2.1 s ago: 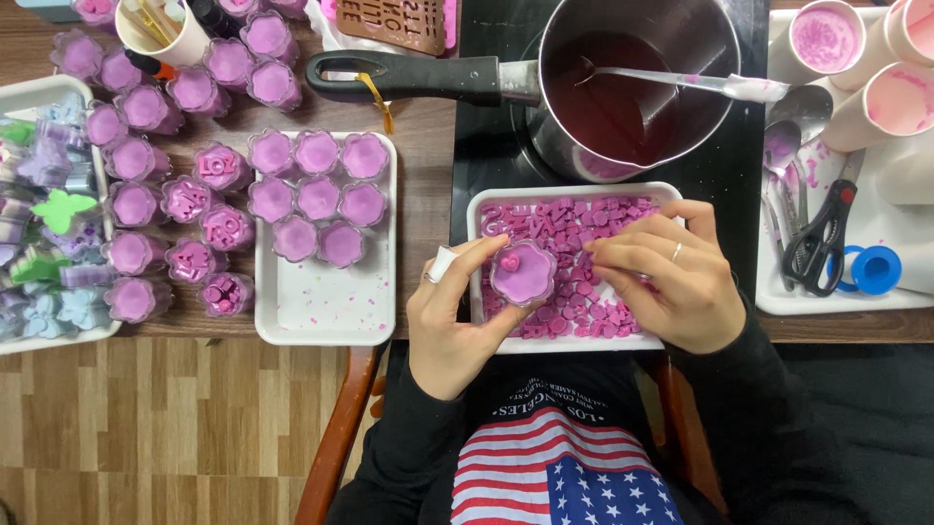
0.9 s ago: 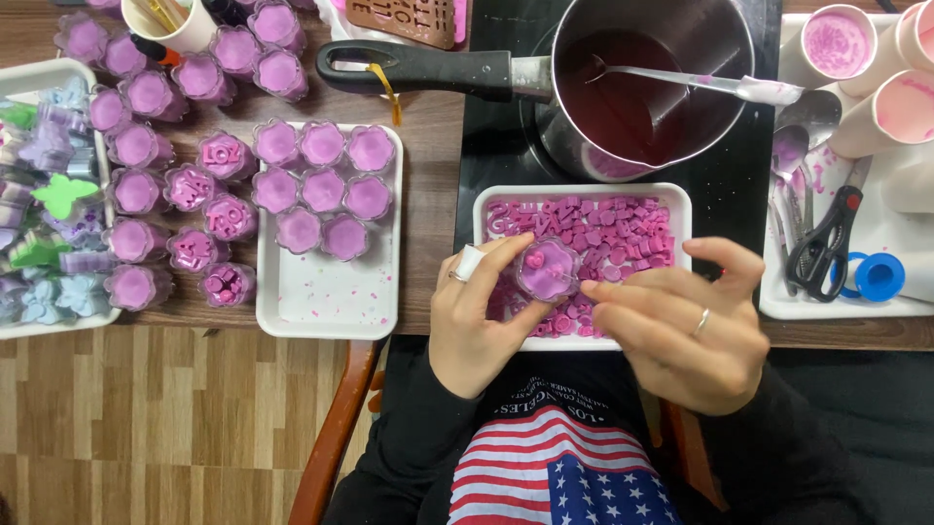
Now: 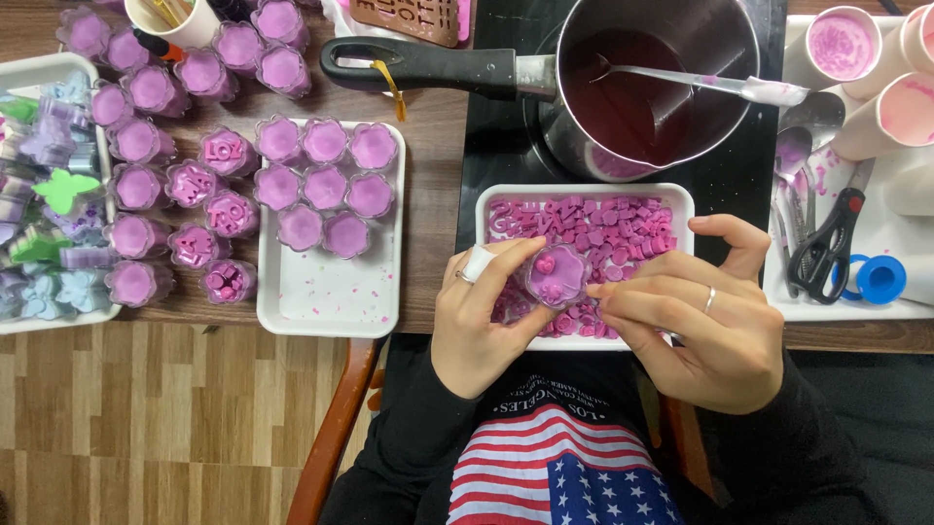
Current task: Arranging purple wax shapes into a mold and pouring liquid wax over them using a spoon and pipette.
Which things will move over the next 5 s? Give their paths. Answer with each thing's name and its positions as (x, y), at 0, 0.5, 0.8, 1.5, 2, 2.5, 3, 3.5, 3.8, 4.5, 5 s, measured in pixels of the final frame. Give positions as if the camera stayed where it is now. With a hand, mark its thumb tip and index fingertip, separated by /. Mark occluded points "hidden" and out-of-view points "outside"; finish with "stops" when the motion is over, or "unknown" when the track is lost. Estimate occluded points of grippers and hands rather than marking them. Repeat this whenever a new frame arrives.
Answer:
flower-shaped cup of purple wax: (556, 276) (566, 286) (570, 289) (566, 286) (530, 267) (524, 263) (533, 264) (524, 260) stops
metal tweezers: (664, 332) (678, 329) (663, 321) (673, 305) (629, 275) (622, 265) (690, 229) (659, 240) (679, 248) (640, 285) (629, 286)
small pink wax shape: (552, 292) (559, 302) (561, 304) (557, 296) (523, 277) (517, 274) (525, 274) (516, 270) stops
left hand: (556, 304)/(538, 240) (563, 317)/(551, 250) (562, 320)/(556, 251) (558, 317)/(549, 250) (532, 293)/(512, 228) (528, 292)/(505, 228) (539, 294)/(514, 229) (529, 288)/(505, 224) stops
right hand: (598, 308)/(608, 309) (620, 324)/(623, 311) (606, 327)/(610, 310) (639, 298)/(652, 292) (611, 278)/(610, 273) (605, 269)/(600, 263) (686, 226)/(683, 220) (654, 243)/(653, 232) (659, 254)/(657, 249) (626, 293)/(626, 285) (606, 293)/(606, 284)

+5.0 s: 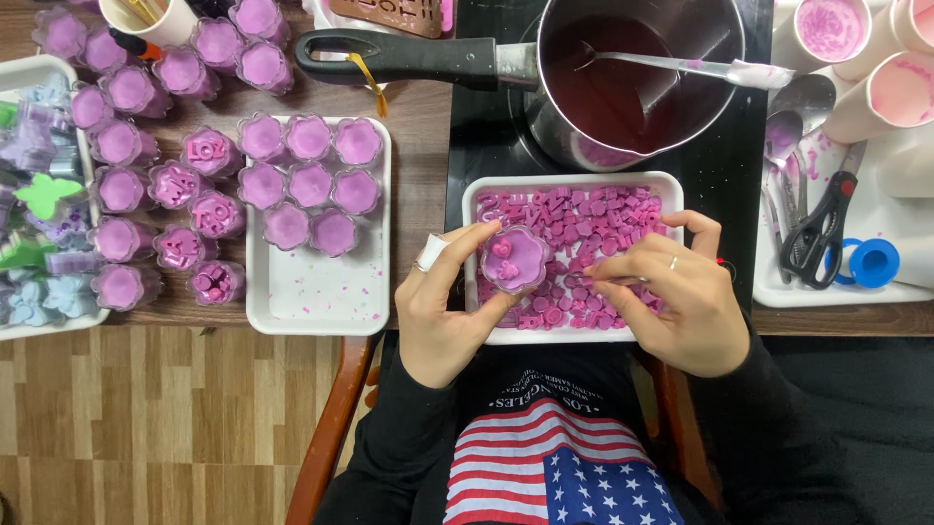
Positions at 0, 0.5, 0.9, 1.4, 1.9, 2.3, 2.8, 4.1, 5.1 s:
flower-shaped cup of purple wax: (514, 260) (513, 260) (514, 260) (534, 275) (555, 296) (555, 297) (553, 289) (555, 293) (560, 297)
metal tweezers: (619, 281) (609, 289) (605, 283) (695, 281) (652, 320) (647, 315) (646, 312) (653, 296) (644, 300)
small pink wax shape: (506, 270) (506, 270) (506, 271) (526, 286) (543, 305) (544, 306) (542, 299) (544, 302) (547, 306)
left hand: (520, 287)/(492, 224) (519, 287)/(490, 224) (520, 289)/(492, 225) (535, 306)/(518, 236) (541, 328)/(546, 257) (536, 327)/(546, 257) (548, 322)/(543, 249) (537, 323)/(544, 253) (547, 326)/(549, 257)
right hand: (597, 289)/(596, 280) (586, 291)/(583, 282) (584, 286)/(581, 277) (657, 284)/(663, 276) (627, 313)/(603, 324) (624, 322)/(599, 319) (605, 318)/(603, 302) (622, 306)/(621, 294) (604, 303)/(606, 293)

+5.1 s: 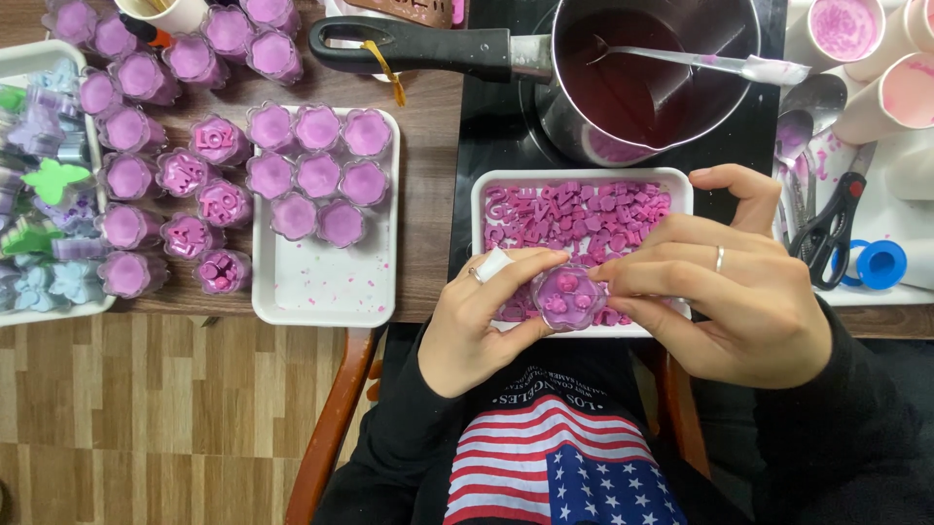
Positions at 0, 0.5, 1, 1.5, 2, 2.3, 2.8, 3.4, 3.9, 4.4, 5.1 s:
metal tweezers: (657, 299) (659, 325) (636, 290) (651, 301) (660, 304) (641, 308) (665, 291) (666, 288) (670, 291) (664, 303) (675, 336)
right hand: (615, 301)/(618, 291) (606, 329)/(616, 316) (608, 309)/(613, 298) (622, 315)/(620, 293) (618, 312)/(623, 297) (602, 318)/(604, 301) (628, 292)/(641, 282) (632, 287)/(647, 279) (636, 291)/(649, 283) (624, 305)/(632, 294) (614, 322)/(629, 312)

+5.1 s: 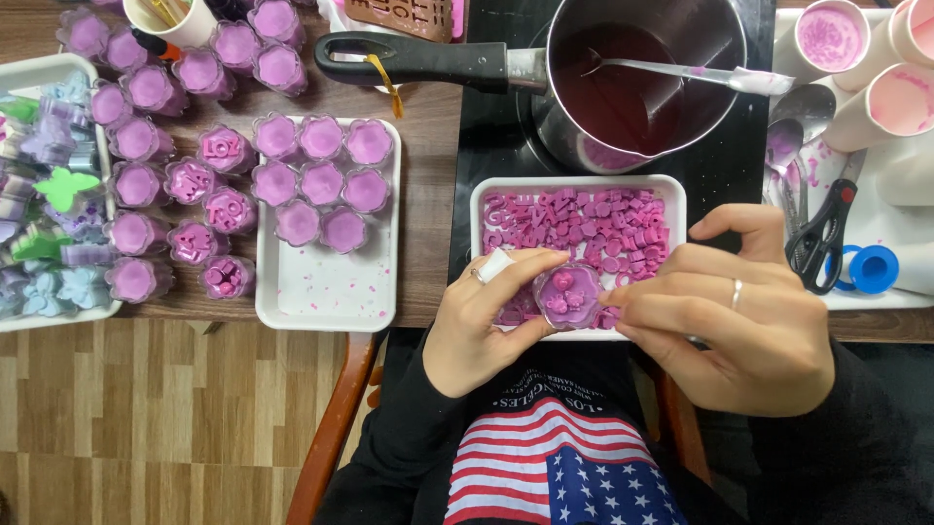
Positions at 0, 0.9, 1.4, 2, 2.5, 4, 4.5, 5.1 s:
metal tweezers: (671, 334) (667, 341) (648, 311) (637, 294) (654, 289) (678, 321) (640, 328) (649, 327)
right hand: (612, 321)/(626, 311) (607, 325)/(628, 315) (607, 301)/(627, 298) (604, 291)/(619, 284) (623, 282)/(638, 277) (639, 291)/(656, 294) (593, 326)/(613, 315) (608, 313)/(627, 309)

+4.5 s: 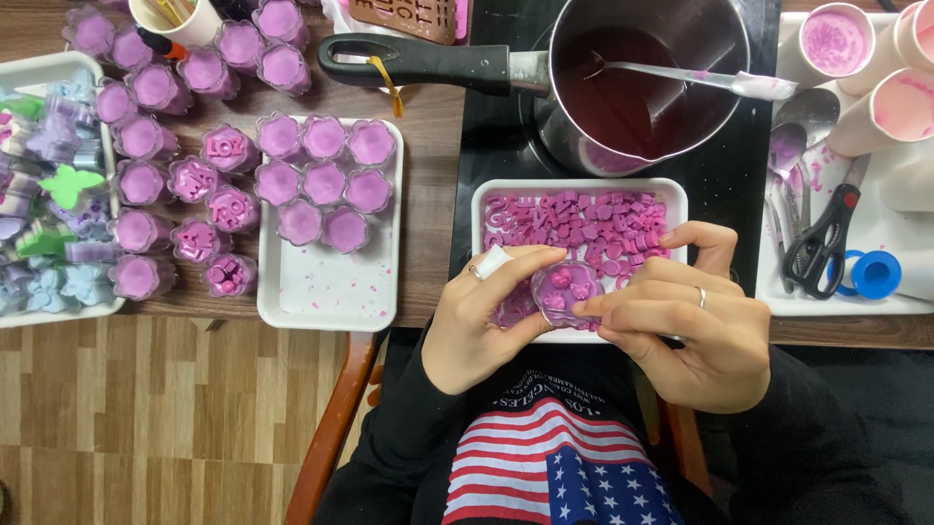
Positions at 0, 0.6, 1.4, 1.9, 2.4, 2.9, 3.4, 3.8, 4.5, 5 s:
flower-shaped cup of purple wax: (568, 293) (567, 294) (555, 242) (536, 207) (548, 202) (534, 186) (529, 177) (537, 158) (572, 108) (571, 107)
metal tweezers: (642, 330) (652, 328) (642, 296) (605, 296) stops
long metal spoon: (684, 74) (684, 74) (684, 74) (684, 74) (660, 75) (733, 75) (672, 132) (706, 110) (777, 124) (768, 135)
small pink wax shape: (555, 302) (556, 302) (545, 258) (528, 224) (539, 217) (527, 201) (524, 195) (532, 177) (564, 128) (566, 127)
small pink wax shape: (579, 290) (581, 289) (569, 238) (550, 204) (561, 197) (547, 181) (544, 172) (553, 148) (584, 97) hidden
left hand: (558, 319)/(558, 252) (558, 321)/(560, 252) (568, 287)/(540, 205) (551, 248)/(525, 168) (562, 243)/(536, 164) (551, 224)/(521, 150) (546, 214)/(515, 137) (556, 197)/(520, 116) (588, 151)/(550, 70) (588, 151)/(551, 70)
right hand: (595, 327)/(615, 315) (611, 313)/(629, 310) (615, 301)/(628, 291) (752, 174)/(785, 136) (695, 124)/(709, 91) (804, 106)/(796, 98) (760, 139)/(744, 131) (844, 132)/(824, 128) outside outside/(933, 175)

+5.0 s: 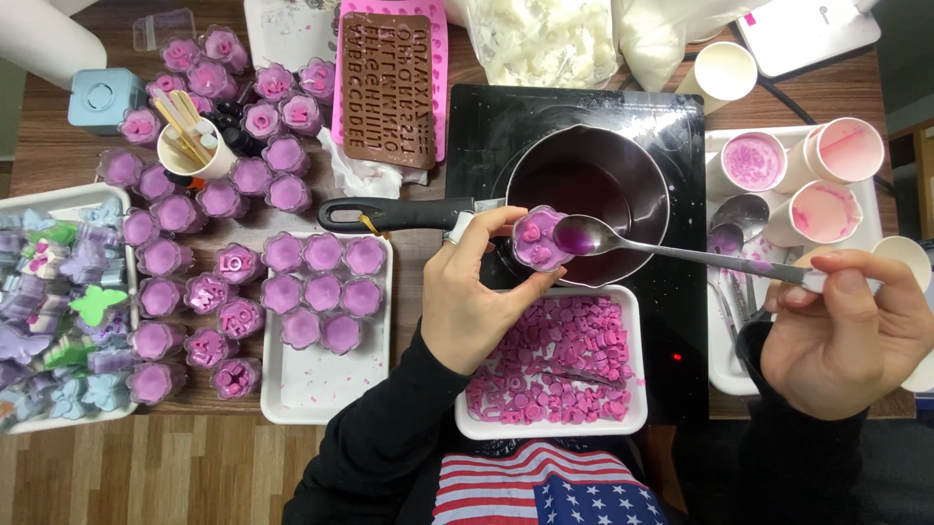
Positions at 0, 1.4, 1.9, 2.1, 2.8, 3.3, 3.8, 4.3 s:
long metal spoon: (693, 255) (713, 218) (700, 214) (713, 214) (703, 231) (693, 258) (694, 275) (720, 269)
left hand: (557, 271)/(525, 213) (557, 270)/(527, 210) (554, 268)/(524, 201) (554, 267)/(528, 202) (560, 276)/(536, 205) (563, 276)/(540, 203) (568, 277)/(545, 211) (555, 273)/(536, 207)
right hand: (845, 272)/(821, 282) (850, 248)/(830, 252) (822, 240)/(804, 235) (849, 245)/(829, 244) (861, 262)/(841, 265) (863, 306)/(840, 294) (885, 351)/(855, 320) (906, 329)/(880, 330)

